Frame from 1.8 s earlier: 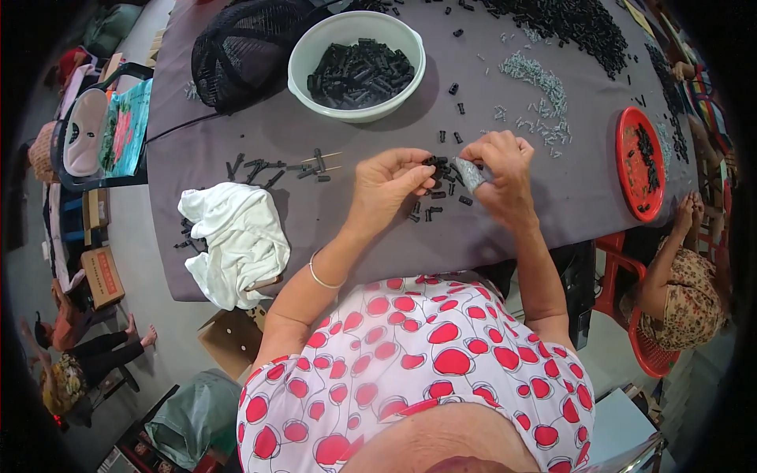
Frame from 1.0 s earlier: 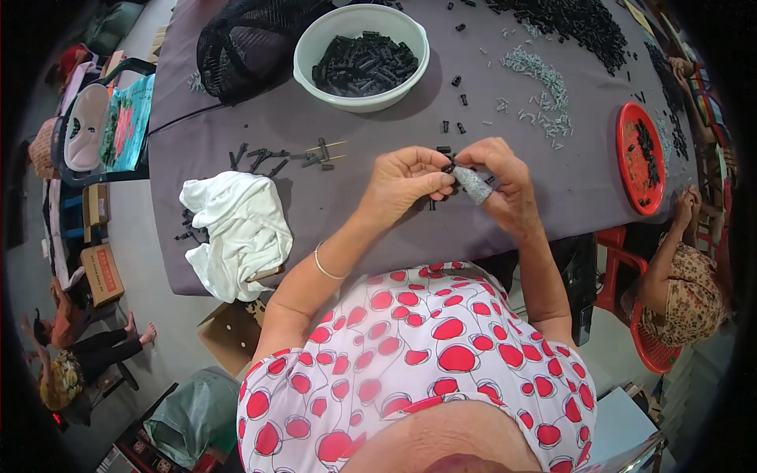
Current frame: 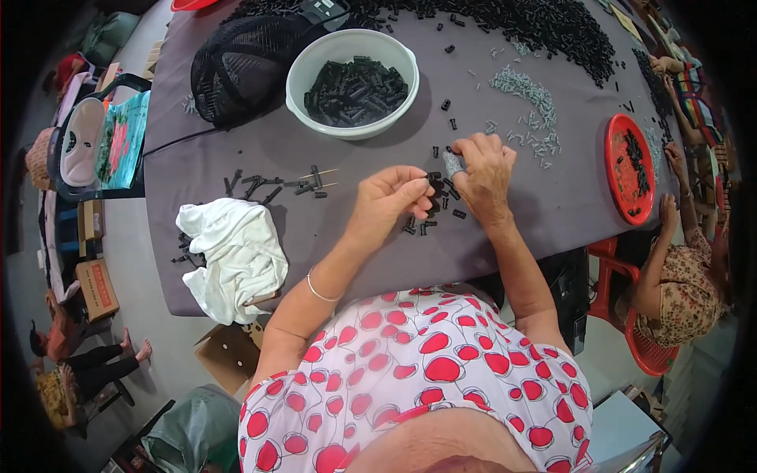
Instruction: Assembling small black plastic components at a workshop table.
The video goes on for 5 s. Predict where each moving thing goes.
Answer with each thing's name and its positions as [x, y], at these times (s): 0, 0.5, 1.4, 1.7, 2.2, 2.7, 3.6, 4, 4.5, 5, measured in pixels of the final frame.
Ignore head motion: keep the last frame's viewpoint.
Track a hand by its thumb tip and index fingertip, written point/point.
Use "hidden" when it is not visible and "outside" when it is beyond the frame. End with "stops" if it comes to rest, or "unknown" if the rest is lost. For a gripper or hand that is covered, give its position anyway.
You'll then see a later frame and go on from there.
black plastic tube: [429, 177] [436, 181] [435, 187] [430, 185] [427, 178] [430, 181] [427, 178] [427, 181] [429, 186] [434, 196]
small black plastic plug: [450, 149] [451, 177] [441, 187] [437, 184] [432, 177] [437, 180] [432, 175] hidden hidden hidden
left hand: [420, 183]/[425, 179] [428, 186]/[432, 183] [430, 192]/[428, 186] [429, 191]/[428, 185] [426, 183]/[430, 181] [417, 181]/[428, 177] [419, 176]/[429, 175] [420, 182]/[429, 186] [416, 182]/[430, 187] [424, 192]/[434, 199]
right hand: [460, 167]/[455, 149] [462, 195]/[457, 173] [463, 200]/[452, 179] [462, 198]/[448, 178] [449, 190]/[440, 170] [435, 205]/[434, 166] [425, 199]/[433, 160] [425, 200]/[428, 170] [431, 199]/[435, 180] [419, 209]/[443, 202]

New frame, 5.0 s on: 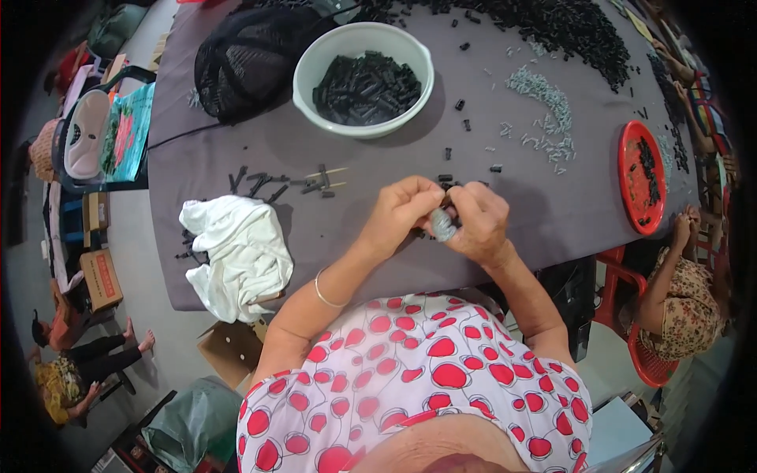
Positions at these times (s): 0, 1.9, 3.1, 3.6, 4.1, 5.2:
black plastic tube: hidden [415, 192] [435, 157] [441, 186] [446, 197] [442, 196]
left hand: [435, 194]/[445, 201] [401, 190]/[401, 183] [430, 166]/[427, 159] [436, 191]/[438, 183] [439, 202]/[443, 191] [429, 191]/[433, 186]
right hand: [429, 212]/[454, 206] [502, 186]/[502, 172] [501, 163]/[499, 152] [479, 202]/[472, 185] [472, 211]/[463, 195] [473, 214]/[465, 192]

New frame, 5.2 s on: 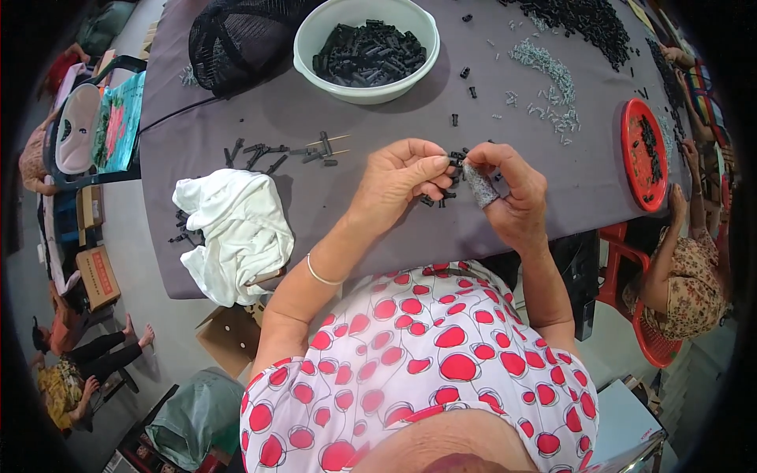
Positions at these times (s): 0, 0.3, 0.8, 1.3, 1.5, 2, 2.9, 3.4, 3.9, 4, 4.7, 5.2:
black plastic tube: [451, 163] [455, 168] [463, 182] [464, 198] [462, 194] [460, 184] [460, 171] [453, 173] stops
small black plastic plug: [493, 144] [493, 144] [493, 144] [493, 144] [492, 145] [489, 152] [469, 171] [462, 172] [457, 168] [457, 168] [456, 163] hidden
left hand: [437, 158]/[441, 153] [442, 163]/[445, 161] [446, 176]/[453, 175] [455, 196]/[461, 198] [452, 191]/[459, 193] [449, 182]/[456, 183] [450, 174]/[457, 169] [449, 179]/[451, 171] [445, 175]/[447, 167] [447, 175]/[449, 169] [436, 163]/[451, 164] [439, 172]/[450, 170]
right hand: [483, 181]/[476, 157] [482, 186]/[474, 158] [480, 199]/[475, 175] [500, 179]/[505, 162] [505, 167]/[503, 148] [494, 171]/[496, 151] [483, 190]/[483, 170] [484, 191]/[479, 168] [483, 187]/[472, 164] [481, 185]/[469, 164] [452, 184]/[461, 150] [446, 188]/[453, 155]

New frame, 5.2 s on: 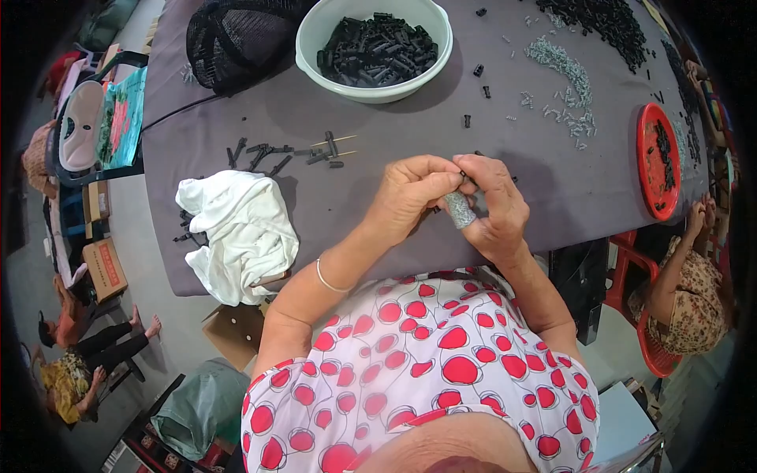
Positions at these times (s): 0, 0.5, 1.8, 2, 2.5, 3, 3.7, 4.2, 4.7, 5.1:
black plastic tube: [461, 176] [458, 170] [467, 186] [460, 176] [454, 176] [428, 151] hidden hidden hidden hidden
black plastic tube: hidden hidden hidden hidden hidden hidden hidden [477, 153] [473, 161] [455, 162]
left hand: [448, 176]/[460, 174] [450, 175]/[457, 174] [458, 188]/[458, 188] [456, 185]/[453, 182] [455, 182]/[445, 174] [429, 157]/[422, 145] [433, 143]/[433, 131] [471, 163]/[470, 152] [467, 163]/[471, 159] [451, 168]/[453, 168]
right hand: [456, 192]/[464, 161] [457, 192]/[463, 159] [460, 199]/[471, 182] [483, 183]/[486, 148] [463, 115]/[461, 83] [515, 144]/[515, 122] [491, 148]/[479, 128] [487, 169]/[494, 143] [491, 175]/[491, 144] [510, 155]/[511, 137]

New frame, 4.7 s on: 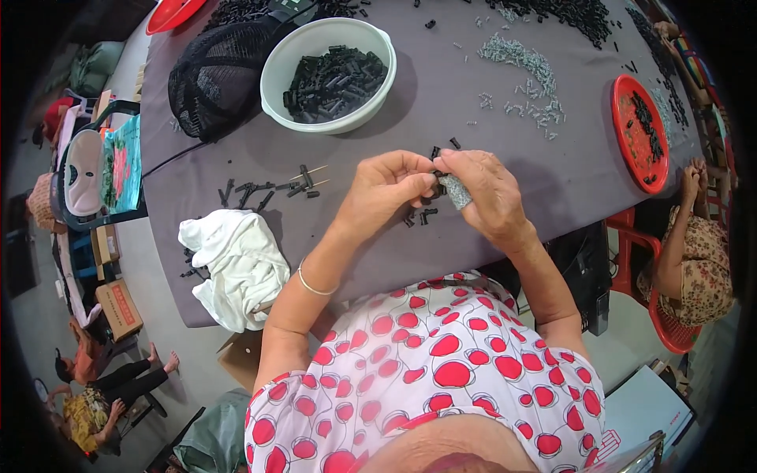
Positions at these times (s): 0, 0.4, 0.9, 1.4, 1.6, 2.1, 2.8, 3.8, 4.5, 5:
black plastic tube: [435, 174] [422, 177] [418, 169] [432, 179] [431, 180] [424, 170] [432, 174] [430, 177] [424, 171] [431, 179]
small black plastic plug: [454, 143] [454, 143] [454, 143] [454, 143] [454, 143] [449, 154] [442, 171] [435, 176] [427, 170] [429, 174]
left hand: [430, 177]/[435, 172] [418, 184]/[422, 183] [413, 174]/[417, 174] [426, 185]/[426, 180] [427, 185]/[429, 180] [415, 173]/[421, 170] [424, 177]/[428, 175] [428, 185]/[429, 179] [421, 177]/[425, 175] [415, 176]/[432, 176]
right hand: [458, 184]/[445, 154] [475, 161]/[471, 142] [479, 143]/[475, 132] [464, 192]/[454, 179] [462, 193]/[449, 178] [474, 161]/[455, 135] [456, 181]/[449, 166] [454, 188]/[450, 172] [444, 187]/[439, 166] [439, 197]/[438, 164]

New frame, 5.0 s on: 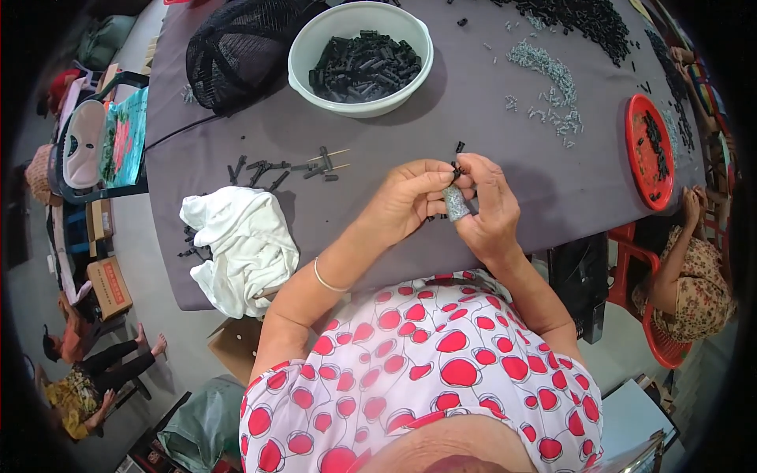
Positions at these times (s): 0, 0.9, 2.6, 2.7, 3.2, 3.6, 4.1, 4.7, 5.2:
black plastic tube: [455, 173] [449, 168] [455, 177] [456, 180] [412, 139] [367, 55] hidden hidden hidden
black plastic tube: hidden hidden hidden hidden [430, 176] [430, 176] [430, 176] [432, 163] [434, 151]
left hand: [440, 168]/[456, 170] [445, 173]/[454, 174] [448, 181]/[451, 188] [450, 181]/[453, 188] [406, 147]/[399, 135] [360, 62]/[353, 51] [404, 176]/[405, 166] [418, 159]/[416, 153] [422, 157]/[427, 148]
right hand: [460, 191]/[466, 158] [446, 193]/[452, 158] [479, 157]/[490, 120] [506, 151]/[510, 129] [496, 148]/[493, 135] [499, 146]/[500, 134] [499, 144]/[500, 134] [502, 145]/[501, 133] [472, 174]/[466, 159]

